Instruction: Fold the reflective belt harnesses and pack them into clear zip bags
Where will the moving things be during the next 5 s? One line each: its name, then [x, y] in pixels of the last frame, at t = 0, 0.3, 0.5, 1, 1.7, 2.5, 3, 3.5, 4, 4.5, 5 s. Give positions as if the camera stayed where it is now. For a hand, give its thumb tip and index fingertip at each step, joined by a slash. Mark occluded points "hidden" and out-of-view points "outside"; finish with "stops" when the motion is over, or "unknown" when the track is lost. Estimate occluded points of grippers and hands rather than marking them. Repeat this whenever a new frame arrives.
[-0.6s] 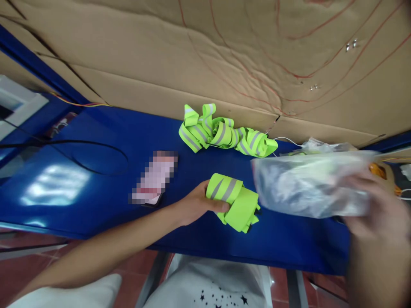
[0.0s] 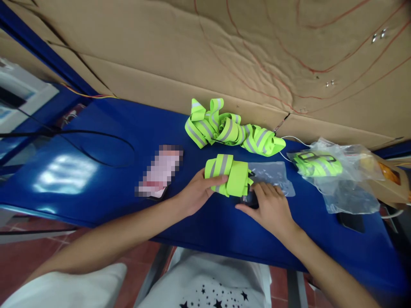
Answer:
folded neon reflective harness: [227, 176] [223, 171] [236, 191] [238, 196] [234, 191] [232, 182] [229, 175] [237, 186] [245, 198] [241, 194] [242, 192]
clear zip bag: [270, 179] [267, 172] [262, 171] [261, 175] [259, 170] [257, 170] [257, 169] [273, 172] [257, 179] [247, 178] [241, 171]
left hand: [230, 177]/[231, 168] [227, 171]/[227, 164] [237, 194]/[238, 180] [241, 200]/[240, 180] [236, 199]/[227, 182] [238, 186]/[234, 169] [238, 174]/[233, 165] [238, 190]/[235, 176] [241, 215]/[239, 191] [230, 209]/[243, 189] [242, 211]/[246, 199]
right hand: [240, 204]/[252, 193] [254, 186]/[255, 188] [258, 192]/[250, 185] [253, 194]/[256, 193] [255, 200]/[254, 196] [258, 189]/[258, 180] [251, 196]/[249, 193] [243, 212]/[249, 199] [261, 202]/[257, 192] [254, 202]/[252, 199] [243, 219]/[257, 194]

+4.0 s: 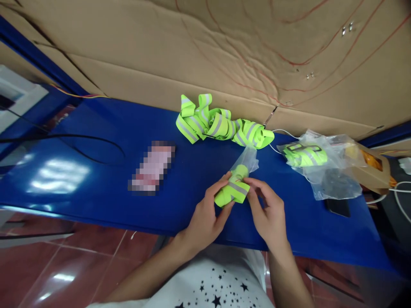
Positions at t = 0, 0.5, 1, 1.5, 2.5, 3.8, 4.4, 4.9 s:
folded neon reflective harness: [232, 187] [229, 184] [229, 182] [243, 195] [236, 226] [231, 205] [230, 207] [233, 214]
clear zip bag: [244, 169] [235, 168] [228, 162] [217, 170] [231, 222] [230, 202] [229, 204] [231, 210]
left hand: [229, 204]/[226, 181] [220, 199]/[229, 178] [230, 199]/[232, 187] [231, 206]/[258, 187] [244, 207]/[248, 179] [229, 170]/[232, 172] [230, 171]/[233, 173] [233, 178]/[236, 180]
right hand: [248, 190]/[244, 181] [241, 191]/[240, 188] [230, 207]/[244, 183] [251, 188]/[248, 179] [247, 198]/[241, 195] [257, 177]/[258, 184] [250, 178]/[252, 182] [248, 183]/[249, 186]

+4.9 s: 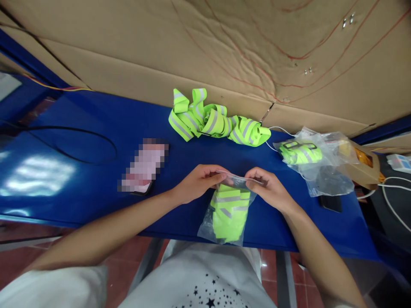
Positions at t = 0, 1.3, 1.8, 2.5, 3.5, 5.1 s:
folded neon reflective harness: [230, 213] [230, 228] [230, 230] [226, 196] [128, 112] [125, 114]
clear zip bag: [228, 210] [227, 227] [227, 228] [224, 193] [129, 110] [126, 114]
left hand: [230, 177]/[233, 178] [233, 185]/[229, 190] [235, 192]/[231, 194] [226, 170]/[225, 159] [119, 99]/[109, 98] unknown
right hand: [245, 181]/[246, 184] [234, 191]/[237, 194] [232, 193]/[234, 195] [252, 169]/[252, 174] [318, 153]/[321, 145] [290, 159]/[289, 153]

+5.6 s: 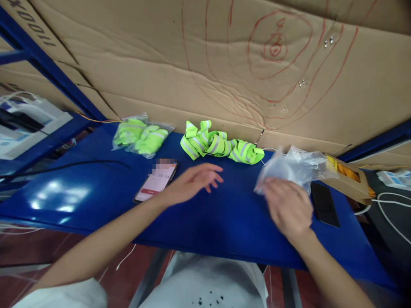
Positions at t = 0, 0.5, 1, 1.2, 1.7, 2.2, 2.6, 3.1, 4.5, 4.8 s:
clear zip bag: [281, 174] [237, 183] [238, 176] [236, 184] [241, 182] [306, 153] [286, 171] [280, 173] stops
neon reflective harness with black buckle: [246, 152] [246, 152] [246, 152] [246, 152] [246, 152] [246, 152] [243, 157] [238, 182] [236, 192] [237, 195]
left hand: [213, 170]/[218, 169] [226, 179]/[225, 175] [223, 176]/[215, 176] [228, 184]/[217, 184] [231, 185]/[223, 182] [238, 179]/[247, 160] [241, 157]/[241, 148] [233, 184]/[226, 166] [226, 195]/[238, 192] [232, 196]/[239, 193]
right hand: [268, 194]/[261, 186] [260, 180]/[257, 175] [273, 169]/[272, 163] [253, 186]/[251, 182] [245, 189]/[244, 189] [307, 168]/[305, 161] [265, 176]/[268, 164] [244, 179]/[247, 173] [255, 194]/[244, 174] [276, 184]/[269, 166]

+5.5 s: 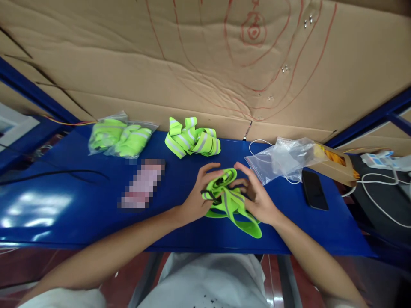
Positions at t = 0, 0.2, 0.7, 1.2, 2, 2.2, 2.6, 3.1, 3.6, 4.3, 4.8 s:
neon reflective harness with black buckle: [230, 199] [217, 206] [227, 213] [231, 204] [225, 187] [226, 191] [223, 193] [219, 196] [205, 207] [215, 213] [210, 221]
left hand: [222, 190]/[222, 174] [217, 172]/[220, 166] [224, 181]/[226, 171] [225, 187]/[226, 161] [223, 196]/[213, 147] [222, 194]/[227, 170] [220, 194]/[231, 192] [221, 192]/[232, 185] [219, 174]/[218, 176] [227, 208]/[227, 164] [221, 184]/[219, 176]
right hand: [235, 196]/[234, 166] [248, 184]/[232, 186] [236, 181]/[231, 172] [233, 189]/[231, 174] [232, 181]/[230, 175] [228, 187]/[229, 186] [224, 182]/[212, 166] [234, 179]/[227, 168] [224, 199]/[223, 168] [233, 186]/[228, 184] [237, 183]/[231, 165]

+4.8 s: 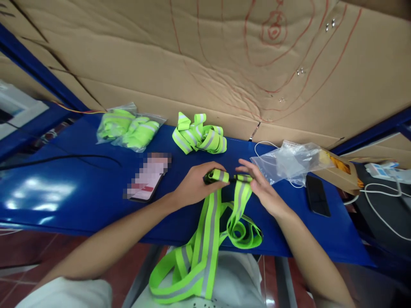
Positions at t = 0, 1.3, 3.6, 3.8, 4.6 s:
neon reflective harness with black buckle: [215, 218] [218, 210] [241, 176] [241, 182] [243, 184]
left hand: [228, 182]/[226, 175] [211, 172]/[221, 155] [57, 72]/[56, 55] [136, 94]/[129, 79] [224, 182]/[241, 158]
right hand: [244, 182]/[237, 164] [250, 182]/[250, 179] outside/[392, 191] [392, 195]/[400, 181] [253, 191]/[247, 169]

